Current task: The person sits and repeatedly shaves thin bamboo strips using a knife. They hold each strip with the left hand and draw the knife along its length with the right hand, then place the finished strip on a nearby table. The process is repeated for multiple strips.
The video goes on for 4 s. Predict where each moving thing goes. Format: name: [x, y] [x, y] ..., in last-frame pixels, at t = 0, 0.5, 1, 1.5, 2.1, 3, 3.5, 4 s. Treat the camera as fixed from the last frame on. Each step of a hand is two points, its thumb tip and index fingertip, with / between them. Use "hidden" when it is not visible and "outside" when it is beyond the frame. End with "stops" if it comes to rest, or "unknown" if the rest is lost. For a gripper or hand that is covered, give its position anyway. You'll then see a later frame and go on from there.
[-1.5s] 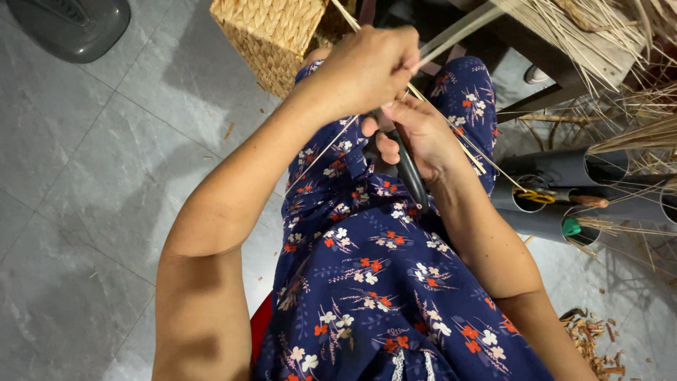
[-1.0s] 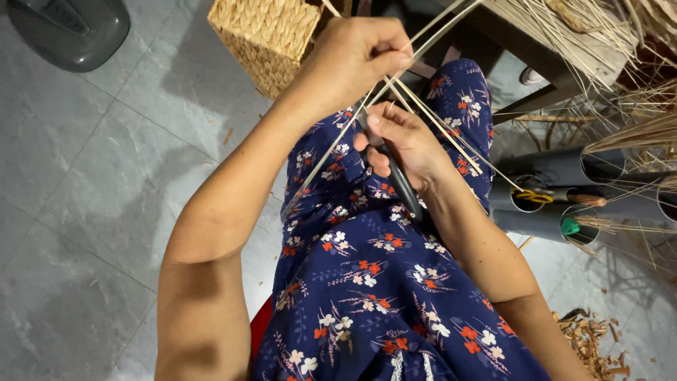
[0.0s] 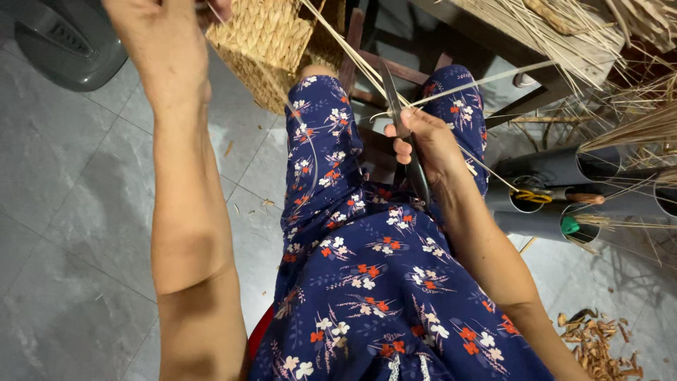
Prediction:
black-handled knife: [403, 132] [361, 171] [361, 163] [360, 155] [359, 154] [595, 103] [647, 59] outside
split bamboo strip: [372, 116] [350, 151] [368, 108] [331, 119] [344, 165] [339, 104] hidden hidden
right hand: [405, 111]/[394, 116] [343, 163]/[338, 165] [330, 182]/[325, 178] [355, 180]/[356, 154] [370, 164]/[372, 151] [581, 107]/[587, 84] [613, 63]/[609, 61] outside

